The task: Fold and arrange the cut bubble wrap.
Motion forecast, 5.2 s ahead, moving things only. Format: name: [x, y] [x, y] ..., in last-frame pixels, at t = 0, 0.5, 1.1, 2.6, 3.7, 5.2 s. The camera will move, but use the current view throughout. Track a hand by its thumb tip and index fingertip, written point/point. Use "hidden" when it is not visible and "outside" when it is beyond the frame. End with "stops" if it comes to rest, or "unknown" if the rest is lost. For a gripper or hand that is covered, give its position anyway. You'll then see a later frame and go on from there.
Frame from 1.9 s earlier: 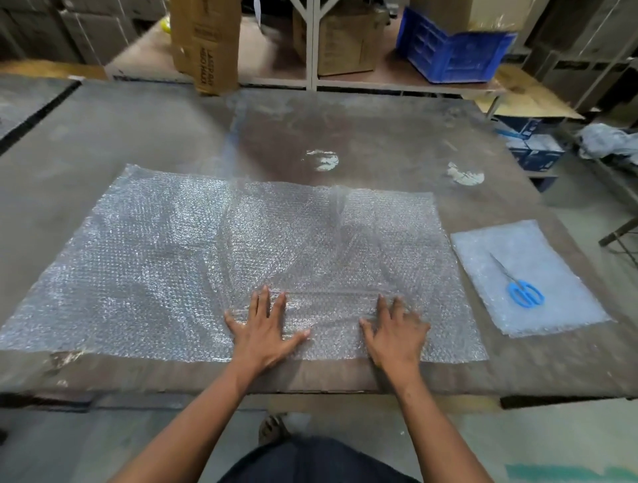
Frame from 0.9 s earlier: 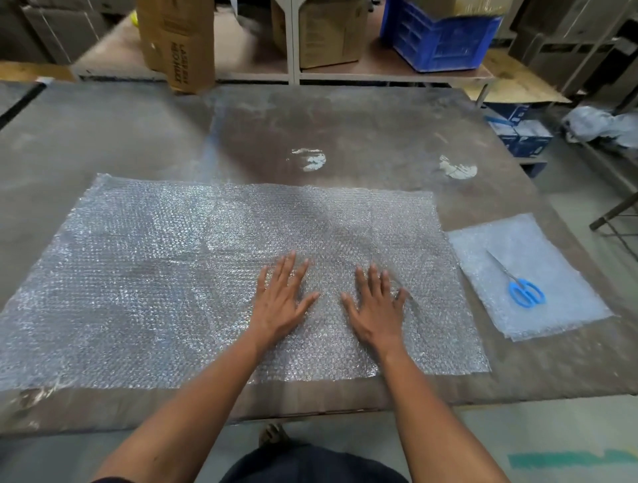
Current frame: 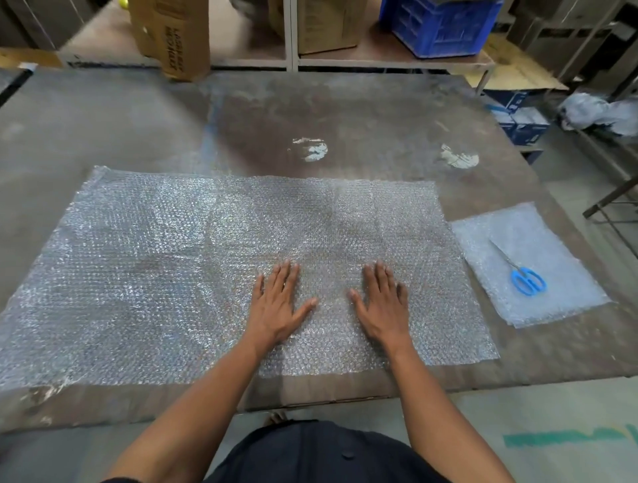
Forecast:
large bubble wrap sheet: [254, 267] [244, 273] [231, 276] stops
small square bubble wrap piece: [528, 262] [528, 262] [528, 262] [532, 260] [549, 257] [442, 298]
blue-handled scissors: [520, 272] [520, 272] [520, 272] [537, 264] [561, 245] [484, 271]
left hand: [313, 298]/[293, 264] [320, 294]/[295, 258] [424, 277]/[405, 252] [510, 286]/[486, 280] [541, 233]/[544, 234] [402, 295]/[391, 281]
right hand: [355, 291]/[375, 265] [381, 297]/[406, 275] [425, 284]/[421, 266] [534, 270]/[536, 273] [553, 252]/[544, 243] [477, 281]/[474, 260]

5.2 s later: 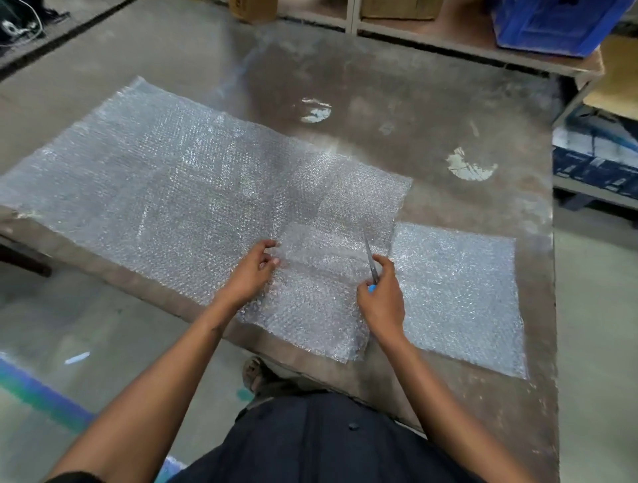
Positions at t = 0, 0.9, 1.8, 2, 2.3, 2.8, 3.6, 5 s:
small square bubble wrap piece: [314, 279] [310, 290] [315, 297] stops
blue-handled scissors: [374, 274] [360, 293] [362, 303] [340, 288] [340, 291] [356, 284] [406, 279] [425, 251]
left hand: [278, 259]/[278, 243] [279, 274]/[258, 252] [280, 270]/[275, 243] [287, 271]/[268, 240] [286, 275]/[267, 240] [300, 272]/[288, 239] [354, 285]/[336, 246] [393, 264]/[378, 258]
right hand: [364, 281]/[373, 260] [351, 300]/[376, 270] [360, 302]/[365, 275] [342, 295]/[339, 272] [343, 299]/[337, 269] [360, 288]/[363, 259] [404, 285]/[405, 256] [427, 253]/[438, 268]

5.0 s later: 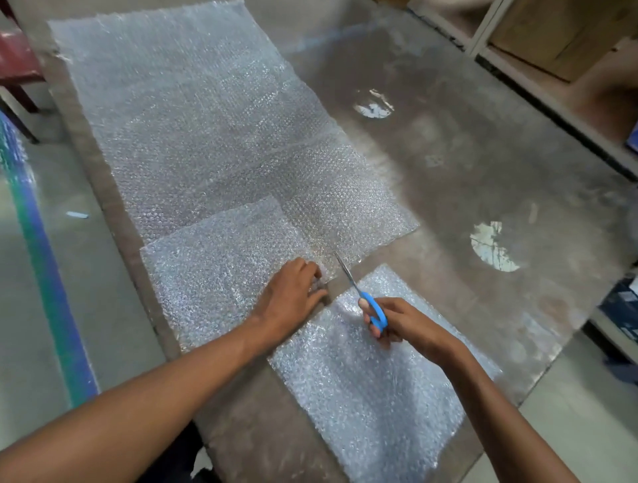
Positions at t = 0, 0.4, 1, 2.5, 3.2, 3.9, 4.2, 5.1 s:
large bubble wrap sheet: [204, 129] [207, 131] [211, 126] [212, 124] stops
blue-handled scissors: [364, 297] [367, 304] [355, 295] [341, 287] [337, 275] [327, 265] [327, 270] [316, 252]
left hand: [330, 292]/[321, 277] [324, 279]/[317, 276] [322, 280]/[316, 275] [313, 269]/[306, 269] [298, 261]/[294, 264] [301, 263]/[296, 267] [296, 260]/[293, 266] [282, 254]/[284, 262]
right hand: [362, 301]/[368, 325] [373, 302]/[381, 335] [355, 292]/[366, 321] [343, 288]/[345, 311] [341, 277]/[344, 305] [331, 265]/[330, 292] [327, 270]/[330, 294] [322, 252]/[321, 280]

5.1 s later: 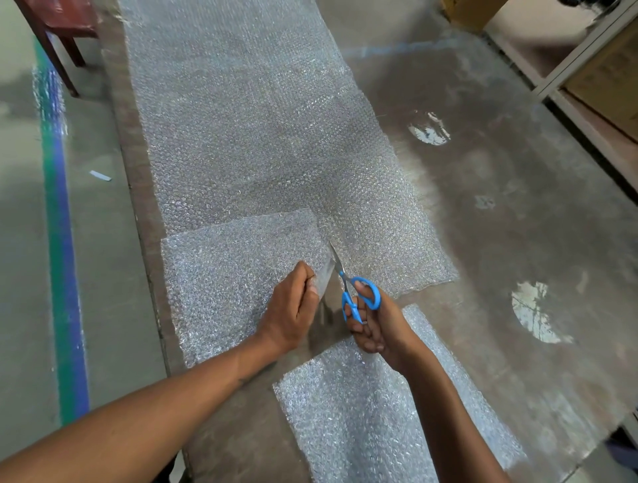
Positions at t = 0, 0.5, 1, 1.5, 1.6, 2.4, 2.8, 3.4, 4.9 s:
large bubble wrap sheet: [261, 113] [258, 113] [254, 113] stops
small square bubble wrap piece: [247, 280] [249, 281] [251, 281] [253, 281] [254, 281] [255, 282] [255, 284] [262, 302] [261, 316]
blue-handled scissors: [348, 284] [344, 282] [342, 270] [338, 262] [337, 259] [327, 248] [327, 237] [325, 235] [310, 213]
left hand: [313, 279]/[312, 288] [311, 280]/[311, 288] [311, 281]/[311, 289] [309, 279]/[309, 290] [310, 279]/[309, 290] [313, 281]/[313, 291] [327, 268]/[318, 275] [303, 215]/[297, 208] [301, 218]/[295, 196]
right hand: [354, 285]/[347, 316] [348, 284]/[343, 310] [346, 271]/[339, 298] [343, 262]/[336, 291] [342, 261]/[335, 288] [331, 248]/[335, 279] [331, 237]/[327, 262] [331, 236]/[326, 262] [311, 212]/[310, 240]

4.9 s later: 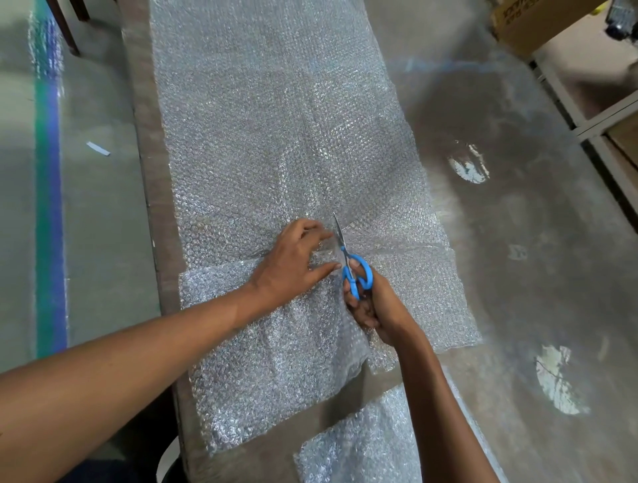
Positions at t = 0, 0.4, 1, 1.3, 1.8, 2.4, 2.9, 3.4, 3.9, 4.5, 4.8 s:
large bubble wrap sheet: [294, 139] [293, 137] [291, 134] [286, 130] [282, 126] [289, 129] [285, 122] [283, 116] [287, 124] stops
blue-handled scissors: [349, 261] [350, 256] [346, 251] [344, 243] [340, 231] [336, 210] [335, 205] [332, 199] [327, 188] [323, 178] [319, 168]
left hand: [336, 263]/[330, 235] [328, 244]/[327, 234] [325, 232]/[322, 230] [325, 230]/[324, 227] [325, 228]/[327, 223] [326, 229]/[327, 222] [313, 181]/[306, 166] [308, 186]/[304, 183] [307, 177]/[303, 174] [303, 181]/[303, 173] [302, 180]/[304, 171]
right hand: [351, 261]/[345, 291] [353, 257]/[346, 285] [350, 253]/[342, 282] [347, 246]/[342, 271] [343, 233]/[341, 258] [340, 210]/[332, 237] [339, 205]/[331, 232] [335, 197]/[328, 225] [331, 189]/[325, 215] [325, 175]/[320, 204] [322, 167]/[316, 193]

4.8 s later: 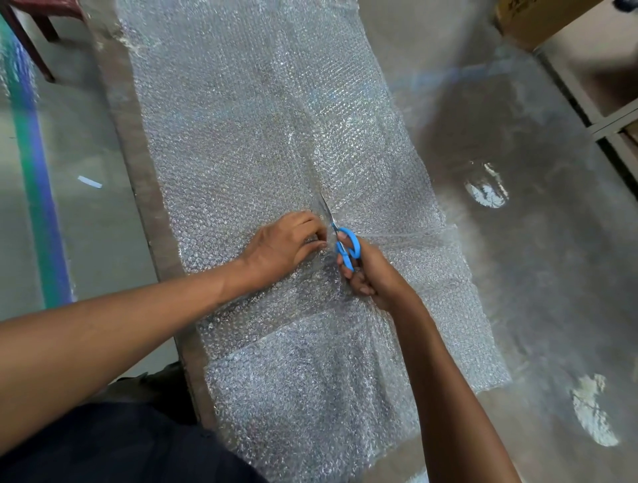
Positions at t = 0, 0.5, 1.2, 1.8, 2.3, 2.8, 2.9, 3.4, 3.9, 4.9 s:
large bubble wrap sheet: [294, 187] [293, 186] [292, 186] [286, 184] [285, 182] [279, 185] [283, 189] [290, 193] [286, 190] [284, 193]
blue-handled scissors: [339, 234] [332, 220] [326, 207] [319, 198] [317, 189] [315, 185] [313, 180] [313, 180] [303, 162] [294, 147]
left hand: [320, 245]/[321, 234] [315, 244]/[318, 234] [313, 239]/[313, 230] [315, 239]/[313, 232] [291, 169]/[287, 154] [300, 171]/[296, 165] [302, 174]/[297, 166] [297, 176]/[298, 172] [291, 165]/[291, 161] [287, 169]/[286, 161]
right hand: [342, 233]/[338, 261] [336, 220]/[330, 251] [330, 204]/[324, 237] [323, 194]/[318, 226] [323, 189]/[317, 208] [313, 188]/[310, 202] [314, 181]/[311, 198] [309, 181]/[308, 200] [303, 156]/[301, 186] [296, 145]/[288, 169]

